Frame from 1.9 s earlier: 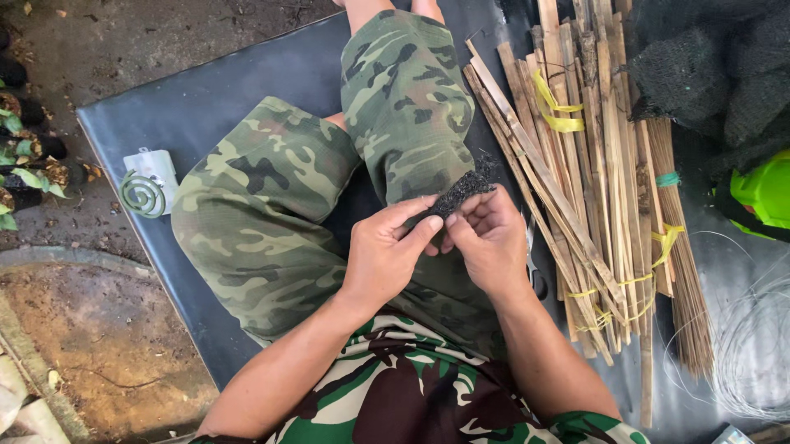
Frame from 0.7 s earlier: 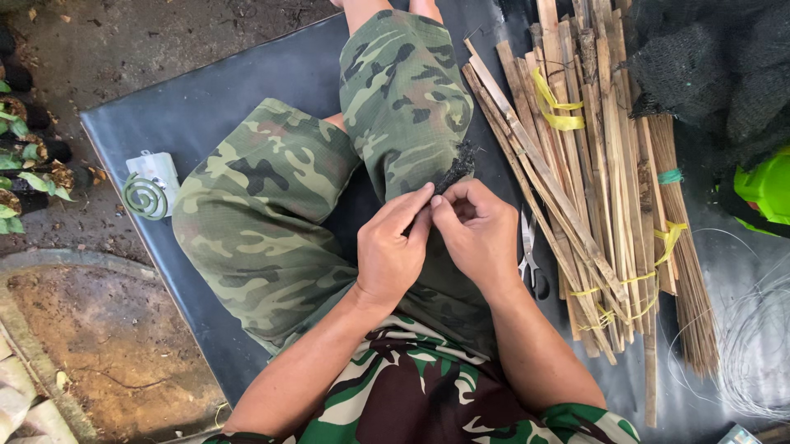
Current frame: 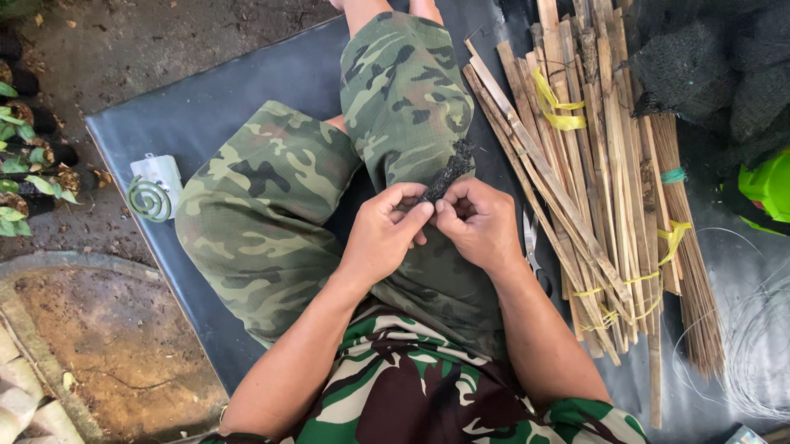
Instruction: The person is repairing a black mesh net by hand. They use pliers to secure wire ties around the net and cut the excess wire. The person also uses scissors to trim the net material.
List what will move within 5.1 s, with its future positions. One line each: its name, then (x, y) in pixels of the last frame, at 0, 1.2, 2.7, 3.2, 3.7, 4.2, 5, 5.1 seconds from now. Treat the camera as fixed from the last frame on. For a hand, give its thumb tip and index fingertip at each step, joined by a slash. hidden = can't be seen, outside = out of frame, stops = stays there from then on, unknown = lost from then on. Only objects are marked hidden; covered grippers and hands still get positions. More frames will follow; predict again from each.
right hand: (439, 202)/(447, 205) (433, 212)/(442, 202) (433, 210)/(431, 207) (442, 199)/(444, 203) stops

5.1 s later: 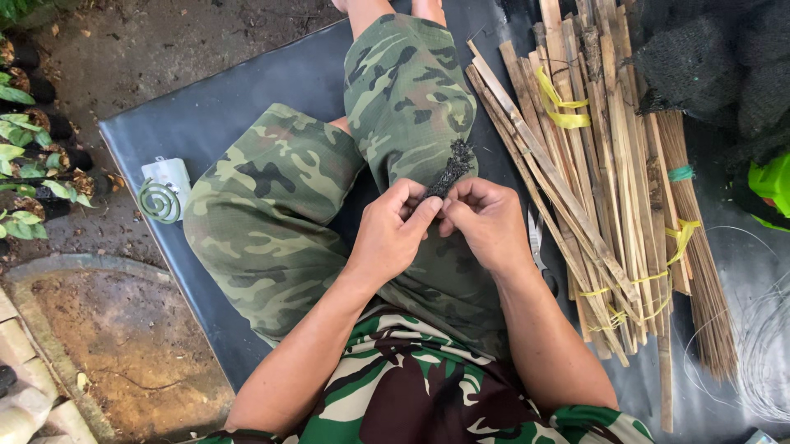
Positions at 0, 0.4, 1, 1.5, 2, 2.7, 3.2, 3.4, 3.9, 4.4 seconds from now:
rolled black mesh net strip: (446, 179) (448, 178) (447, 178) (437, 173) (436, 176) (438, 175) (424, 161) (431, 163) (424, 167) (411, 187)
green and black pliers: hidden hidden hidden (503, 221) (503, 221) (503, 221) (503, 221) (503, 221) (521, 214) (431, 245)
left hand: (438, 202)/(432, 205) (434, 202)/(429, 204) (436, 202)/(436, 208) (423, 198)/(422, 209) (425, 201)/(424, 210) (430, 199)/(429, 206) (417, 190)/(416, 200) (423, 191)/(420, 206) (416, 199)/(416, 208) (403, 219)/(402, 219)
right hand: (447, 202)/(446, 206) (446, 202)/(446, 205) (445, 201)/(446, 206) (531, 207)/(528, 203) (449, 214)/(454, 201) (437, 205)/(446, 199) (526, 208)/(529, 203) (503, 234)/(512, 216) (509, 227)/(524, 209) (446, 256)/(458, 218)

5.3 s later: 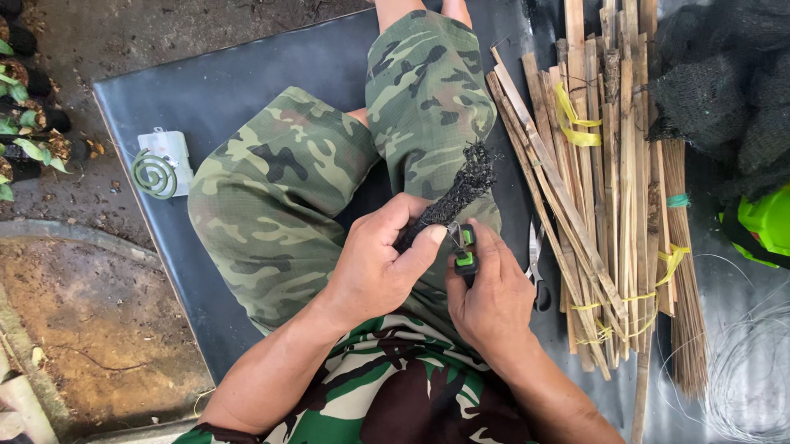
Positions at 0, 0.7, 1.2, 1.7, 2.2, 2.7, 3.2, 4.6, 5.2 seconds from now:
rolled black mesh net strip: (451, 201) (446, 192) (443, 185) (453, 198) (446, 203) (443, 203) (442, 202) (454, 205) (451, 202)
green and black pliers: (464, 252) (462, 255) (469, 254) (477, 262) (476, 264) (484, 257) (482, 260) (478, 275) (485, 264)
left hand: (438, 230)/(435, 220) (434, 220)/(430, 217) (429, 213)/(429, 214) (436, 220)/(432, 213) (430, 227)/(425, 219) (428, 226)/(420, 217) (426, 224)/(421, 232) (434, 227)/(432, 233) (434, 223)/(428, 231)
right hand: (453, 258)/(476, 219) (450, 262)/(466, 237) (458, 270)/(473, 243) (462, 284)/(465, 273) (469, 307)/(481, 244) (487, 282)/(508, 216) (509, 273)/(489, 276) (481, 295)/(469, 296) (481, 295)/(502, 239)

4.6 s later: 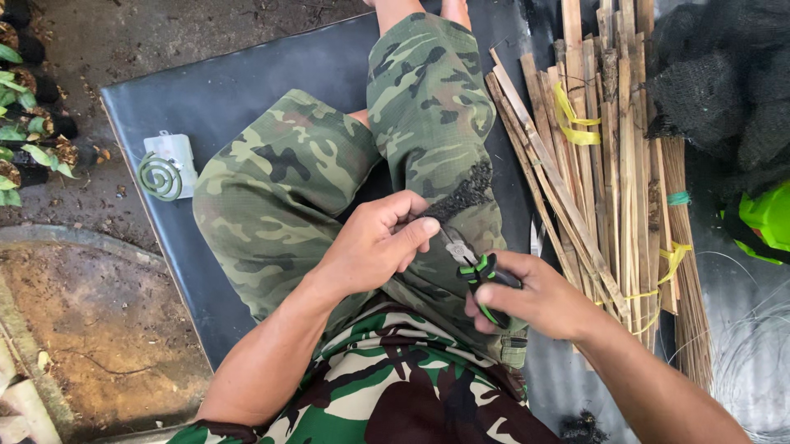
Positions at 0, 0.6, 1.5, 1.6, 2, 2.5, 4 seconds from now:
rolled black mesh net strip: (452, 202) (449, 199) (460, 217) (456, 211) (452, 210) (457, 212) (437, 220)
green and black pliers: (476, 270) (482, 258) (482, 280) (481, 272) (479, 271) (476, 293) (471, 255)
right hand: (480, 292)/(469, 293) (480, 291)/(500, 235) (481, 314)/(475, 303) (475, 319)/(472, 290) (483, 306)/(484, 260) (481, 317)/(458, 300) (459, 264)/(475, 217)

